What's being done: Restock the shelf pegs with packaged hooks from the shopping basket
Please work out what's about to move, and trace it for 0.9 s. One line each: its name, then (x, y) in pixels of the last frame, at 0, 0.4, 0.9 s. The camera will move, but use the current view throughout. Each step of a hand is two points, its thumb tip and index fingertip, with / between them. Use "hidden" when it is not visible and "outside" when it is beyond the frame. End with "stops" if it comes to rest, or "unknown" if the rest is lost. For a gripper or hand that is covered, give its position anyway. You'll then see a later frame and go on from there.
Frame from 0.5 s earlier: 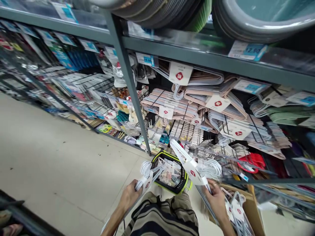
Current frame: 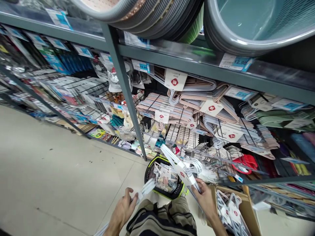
white hanger bundle with paper label: (181, 172) (173, 176) (181, 174)
white hanger bundle with paper label: (138, 197) (142, 205) (151, 207)
left hand: (135, 193)/(135, 194) (148, 191)/(148, 191) (147, 201)/(151, 194)
right hand: (192, 185)/(192, 179) (186, 189)/(183, 182) (191, 193)/(191, 185)

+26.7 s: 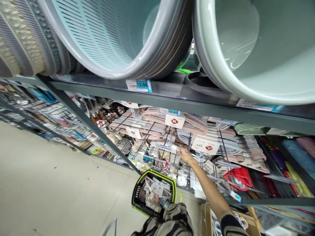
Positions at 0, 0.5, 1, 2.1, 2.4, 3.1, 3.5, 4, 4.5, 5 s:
white hanger bundle with paper label: hidden hidden (116, 215) (113, 193) (122, 189) (103, 206) (100, 199) (92, 203) (88, 200) (107, 178)

